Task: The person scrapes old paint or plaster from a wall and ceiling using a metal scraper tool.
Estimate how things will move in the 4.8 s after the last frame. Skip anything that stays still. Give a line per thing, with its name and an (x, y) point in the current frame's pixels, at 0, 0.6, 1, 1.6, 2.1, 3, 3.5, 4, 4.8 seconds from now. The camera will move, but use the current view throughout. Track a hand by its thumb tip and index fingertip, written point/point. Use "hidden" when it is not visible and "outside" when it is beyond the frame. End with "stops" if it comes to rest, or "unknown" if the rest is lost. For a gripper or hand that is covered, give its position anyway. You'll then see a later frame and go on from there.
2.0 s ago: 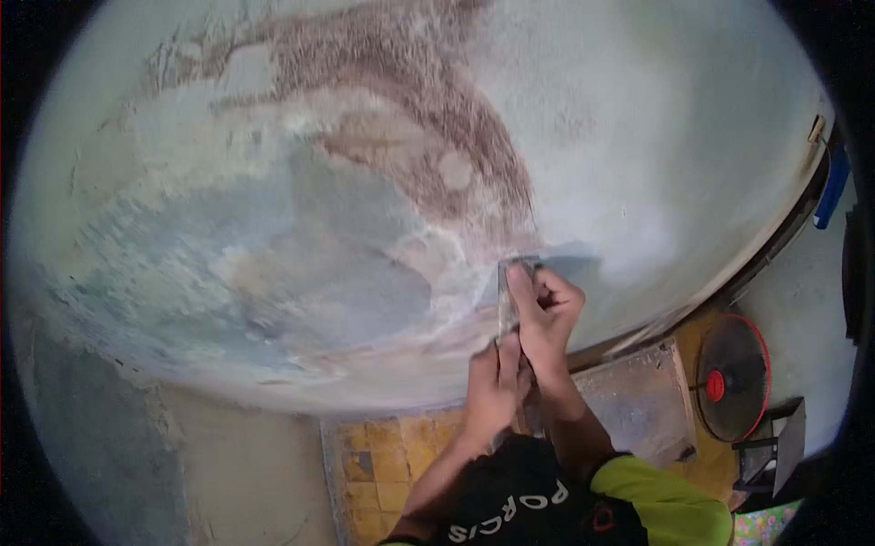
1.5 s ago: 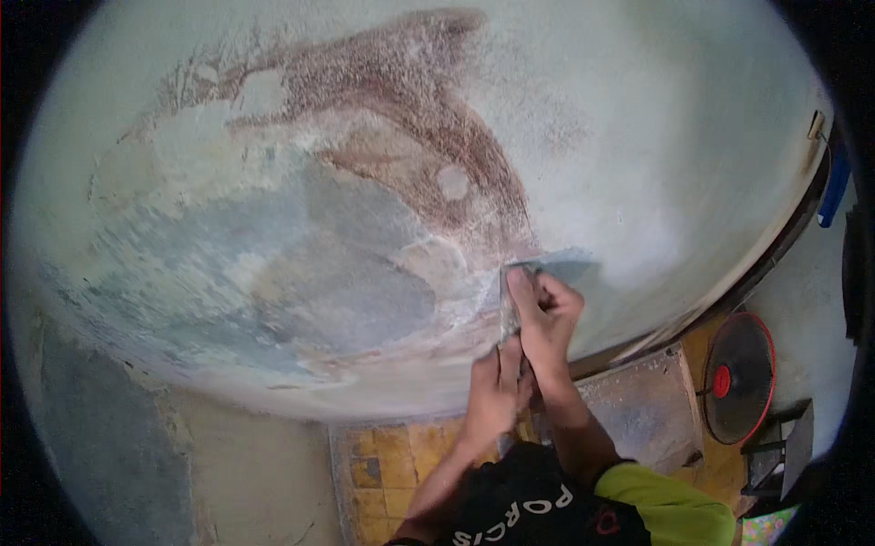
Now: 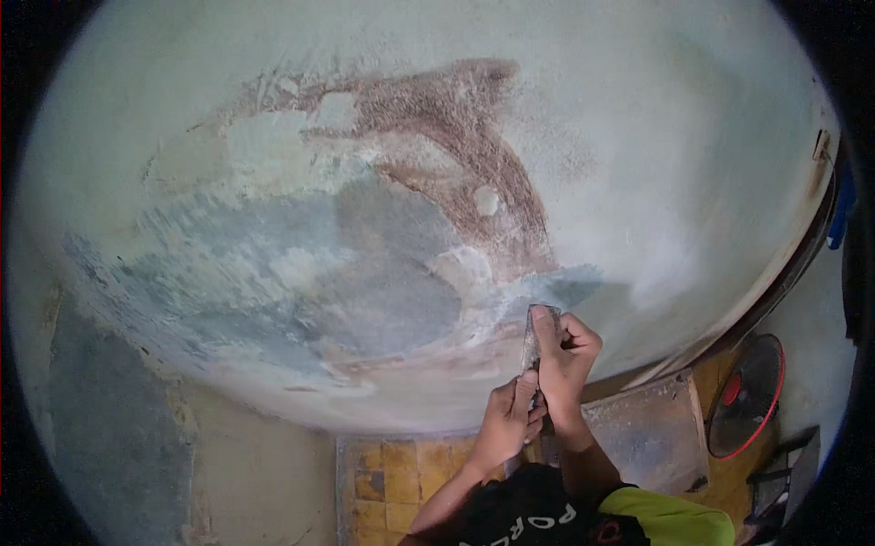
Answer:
metal paint scraper: (533, 364) (486, 464) (460, 494) (531, 455) (541, 335) (514, 361) (476, 410) (511, 363) (518, 365)
left hand: (528, 372)/(541, 400) (485, 476)/(496, 485) (463, 522)/(476, 523) (436, 485)/(442, 476) (405, 427)/(414, 419) (392, 411)/(400, 418) (445, 449)/(452, 450) (506, 394)/(504, 419) (519, 398)/(511, 425)
right hand: (538, 311)/(558, 349) (478, 443)/(480, 452) (456, 478)/(457, 490) (535, 441)/(525, 445) (539, 304)/(529, 334) (519, 315)/(512, 343) (502, 378)/(486, 383) (529, 311)/(516, 316) (526, 313)/(512, 329)

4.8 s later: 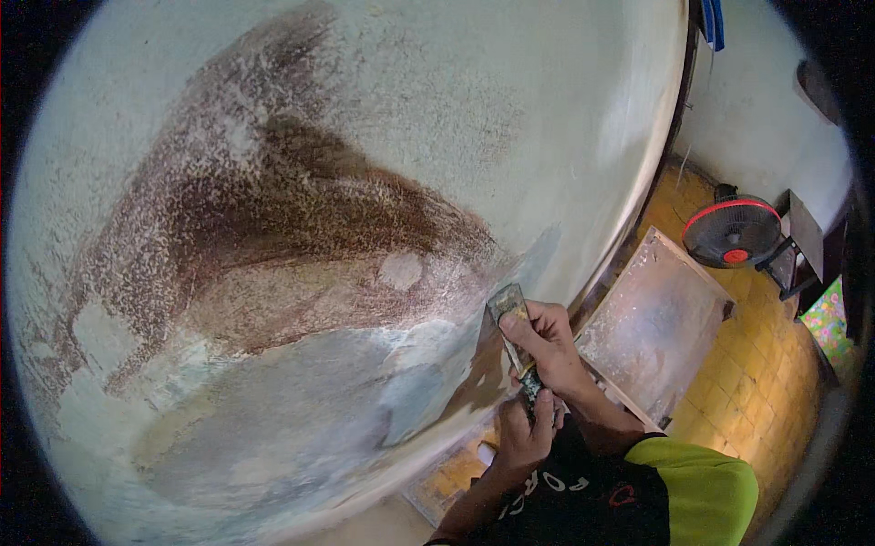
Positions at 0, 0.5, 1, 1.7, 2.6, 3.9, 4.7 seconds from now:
metal paint scraper: (524, 366) (534, 366) (521, 362) (527, 358) (503, 370) (494, 359) (590, 451)
left hand: (545, 388)/(554, 413) (560, 388)/(564, 407) (543, 395)/(535, 392) (546, 388)/(549, 393) (514, 395)/(515, 419) (513, 372)/(500, 362) (533, 499)/(535, 484)
right hand: (500, 319)/(496, 342) (506, 315)/(503, 345) (496, 306)/(489, 336) (502, 297)/(499, 333) (495, 305)/(481, 337) (503, 275)/(484, 310) (576, 461)/(590, 441)

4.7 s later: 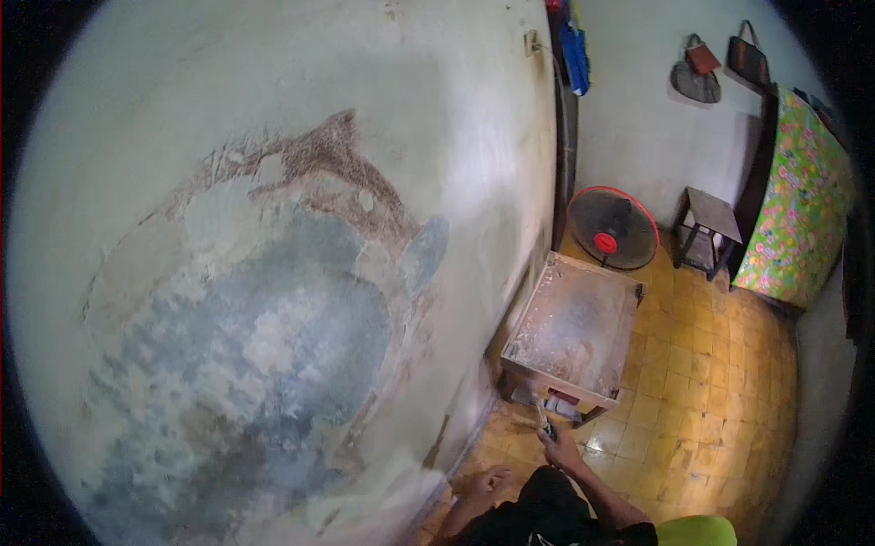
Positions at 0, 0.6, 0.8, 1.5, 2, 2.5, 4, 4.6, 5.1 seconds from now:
metal paint scraper: (547, 425) (527, 362) (500, 321) (455, 274) (478, 289) (466, 298) (473, 289) (475, 295) (455, 295)
left hand: (510, 480)/(507, 470) (493, 508)/(489, 501) (478, 518)/(476, 513) (406, 481)/(410, 478) (419, 453)/(426, 451) (426, 433)/(434, 432) (432, 417)/(441, 416) (411, 409)/(419, 409) (416, 426)/(422, 423)
right hand: (536, 435)/(544, 418) (540, 382)/(537, 359) (515, 339)/(517, 321) (467, 295)/(473, 283) (480, 308)/(489, 294) (474, 311)/(483, 296) (477, 304)/(488, 294) (478, 308)/(491, 298) (463, 314)/(480, 305)

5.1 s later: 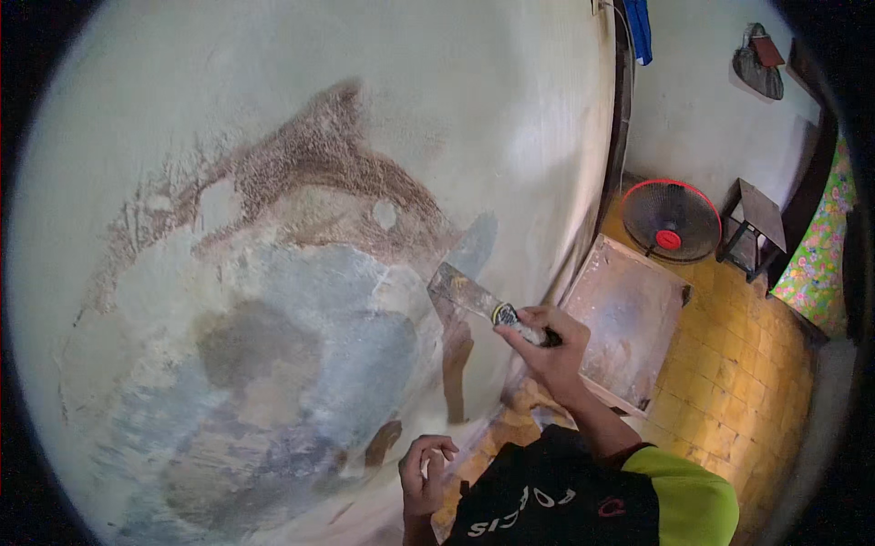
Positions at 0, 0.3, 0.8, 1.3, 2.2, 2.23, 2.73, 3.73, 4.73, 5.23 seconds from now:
metal paint scraper: (499, 313) (480, 312) (514, 319) (519, 334) (521, 339) (521, 333) (496, 325) (526, 332) (543, 323) (546, 332)
left hand: (439, 455)/(446, 448) (443, 454)/(446, 448) (429, 465)/(435, 458) (437, 469)/(439, 460) (468, 472)/(470, 465) (472, 471)/(473, 463) (493, 448)/(493, 442) (491, 451)/(486, 443) (429, 424)/(399, 416) (420, 392)/(348, 400)
right hand: (506, 337)/(526, 328) (489, 340)/(509, 329) (520, 342)/(537, 336) (541, 357)/(551, 334) (527, 367)/(522, 337) (529, 367)/(521, 337) (512, 384)/(520, 357) (548, 379)/(564, 352) (566, 373)/(579, 353) (573, 382)/(578, 357)

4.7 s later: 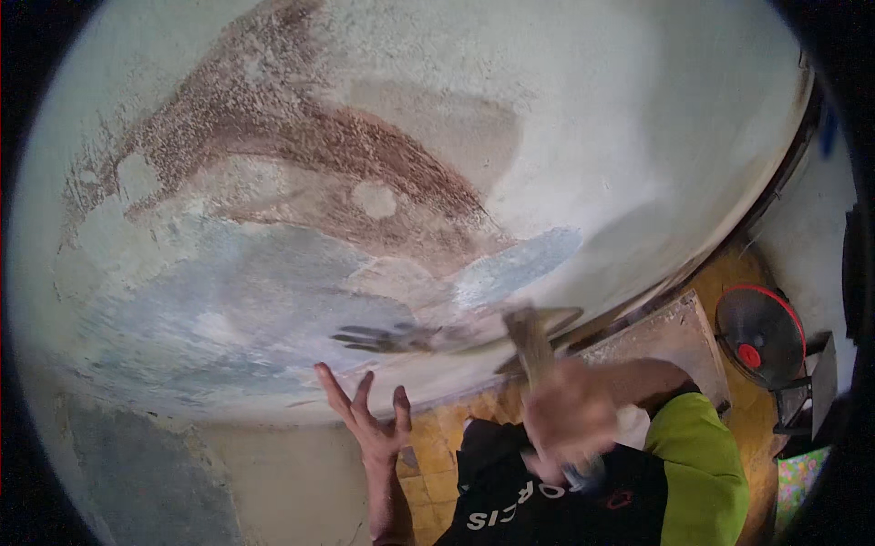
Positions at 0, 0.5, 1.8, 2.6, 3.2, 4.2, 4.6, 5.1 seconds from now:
metal paint scraper: (550, 390) (546, 401) (495, 452) (528, 417) (575, 323) (553, 356) (519, 380) (585, 411)
left hand: (396, 390)/(367, 373) (413, 350)/(325, 335) (418, 431)/(416, 408) (482, 442)/(481, 434) (481, 437)/(481, 433) (438, 415)/(442, 406) (413, 428)/(418, 420) (389, 423)/(394, 419)
right hand: (526, 460)/(557, 449) (523, 473)/(553, 450) (464, 474)/(460, 467) (486, 456)/(510, 448) (525, 384)/(555, 389) (515, 394)/(538, 386) (530, 398)/(551, 372) (564, 422)/(590, 404)

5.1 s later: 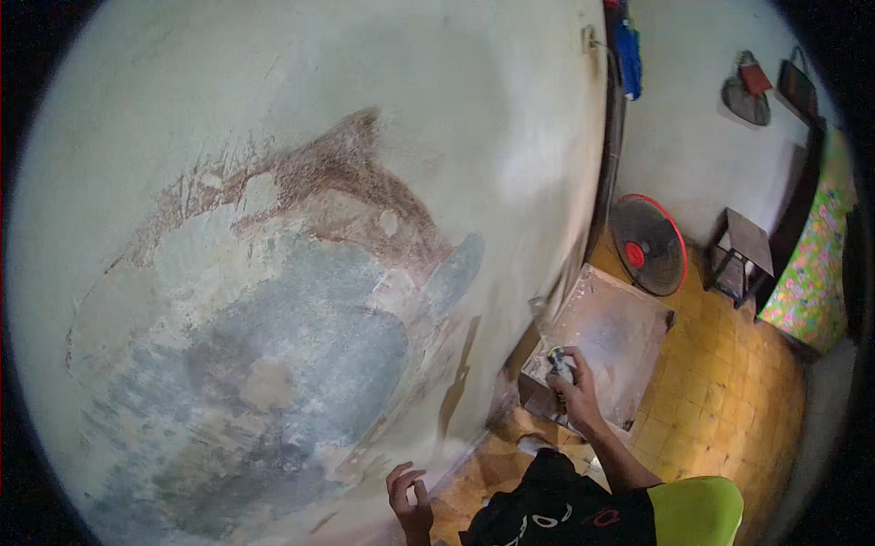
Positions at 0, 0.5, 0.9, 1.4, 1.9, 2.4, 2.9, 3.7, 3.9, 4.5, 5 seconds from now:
metal paint scraper: (558, 359) (534, 323) (517, 287) (511, 283) (523, 301) (524, 279) (512, 284) (542, 408) (544, 390) (507, 288) (524, 321)
left hand: (418, 483)/(421, 475) (408, 494)/(412, 488) (400, 497)/(403, 491) (411, 488)/(416, 483) (416, 493)/(421, 487) (422, 493)/(426, 488) (424, 496)/(430, 491) (424, 495)/(430, 489) (426, 489)/(430, 483) (458, 461)/(460, 452) (473, 440)/(473, 429)
right hand: (550, 376)/(558, 353) (537, 350)/(545, 328) (524, 306)/(527, 289) (518, 294)/(523, 281) (522, 306)/(523, 297) (527, 288)/(533, 279) (525, 290)/(532, 281) (535, 409)/(546, 399) (528, 397)/(538, 384) (489, 341)/(498, 332) (533, 360)/(548, 346)

